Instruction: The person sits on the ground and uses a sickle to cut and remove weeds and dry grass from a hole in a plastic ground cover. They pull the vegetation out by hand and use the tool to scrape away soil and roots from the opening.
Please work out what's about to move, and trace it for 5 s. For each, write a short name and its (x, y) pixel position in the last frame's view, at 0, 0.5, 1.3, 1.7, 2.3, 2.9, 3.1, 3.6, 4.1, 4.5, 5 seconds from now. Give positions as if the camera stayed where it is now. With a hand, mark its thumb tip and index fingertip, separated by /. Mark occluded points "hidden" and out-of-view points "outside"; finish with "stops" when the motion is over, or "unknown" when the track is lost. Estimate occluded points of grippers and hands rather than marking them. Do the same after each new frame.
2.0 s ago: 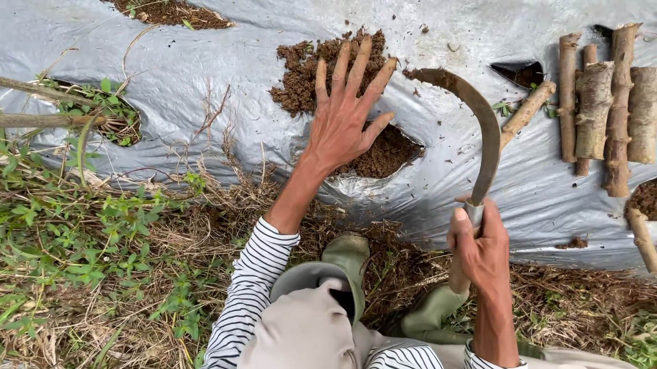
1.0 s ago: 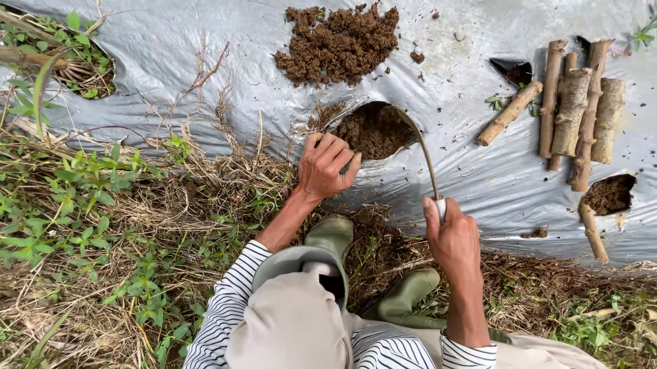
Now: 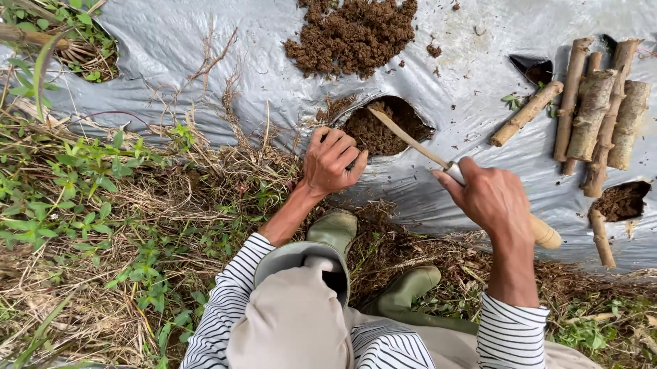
curved sickle with wooden handle: (448, 167) (468, 188) (445, 206) (422, 214) (415, 199) (425, 200) (447, 229) (430, 208) (466, 203) (459, 196) (432, 189)
left hand: (365, 149)/(356, 156) (361, 164)/(361, 157) (357, 167)/(356, 163) (356, 166)/(355, 164) (361, 167)/(359, 165) (372, 178)/(367, 162) (373, 180)/(368, 163) (371, 177)/(367, 163) (370, 174)/(366, 159) stops
right hand: (436, 175)/(471, 189) (465, 202)/(494, 214) (440, 228)/(462, 235) (419, 229)/(435, 243) (407, 213)/(425, 229) (420, 211)/(440, 214) (447, 247)/(468, 250) (427, 221)/(446, 223) (460, 228)/(455, 249) (447, 213)/(442, 237) (427, 198)/(419, 223)

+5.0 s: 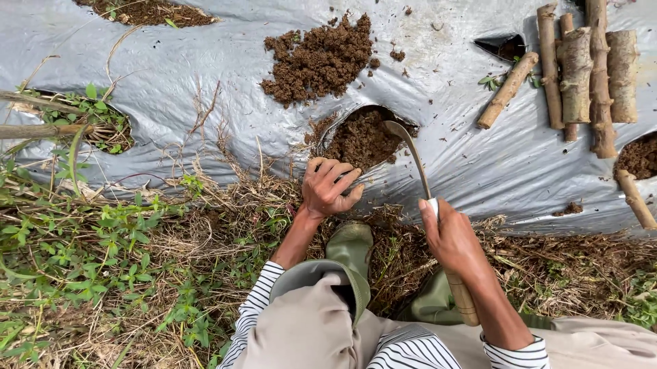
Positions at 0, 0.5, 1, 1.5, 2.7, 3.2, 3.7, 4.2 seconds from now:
curved sickle with wooden handle: (427, 192) (445, 188) (413, 179) (439, 186) (458, 170) (451, 133) (459, 132) (459, 133)
left hand: (364, 184)/(359, 172) (363, 177)/(359, 167) (358, 175)/(355, 166) (355, 167)/(353, 159) (397, 184)/(393, 168) (384, 153)/(379, 133) (381, 145)/(380, 133) (381, 148)/(381, 137)
right hand: (422, 202)/(422, 228) (435, 201)/(441, 223) (409, 192)/(409, 213) (431, 202)/(434, 229) (449, 193)/(442, 208) (441, 154)/(432, 178) (447, 150)/(437, 175) (446, 155)/(437, 178)

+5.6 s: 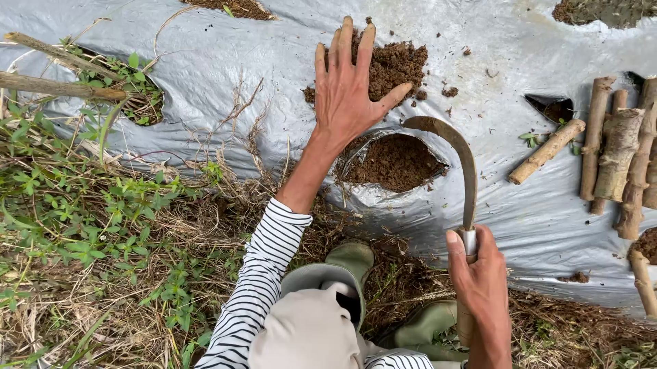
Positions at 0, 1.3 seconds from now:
curved sickle with wooden handle: (469, 210) (440, 239)
left hand: (409, 87)/(371, 27) (378, 215)/(374, 213)
right hand: (449, 236)/(456, 235) (431, 255)/(432, 266)

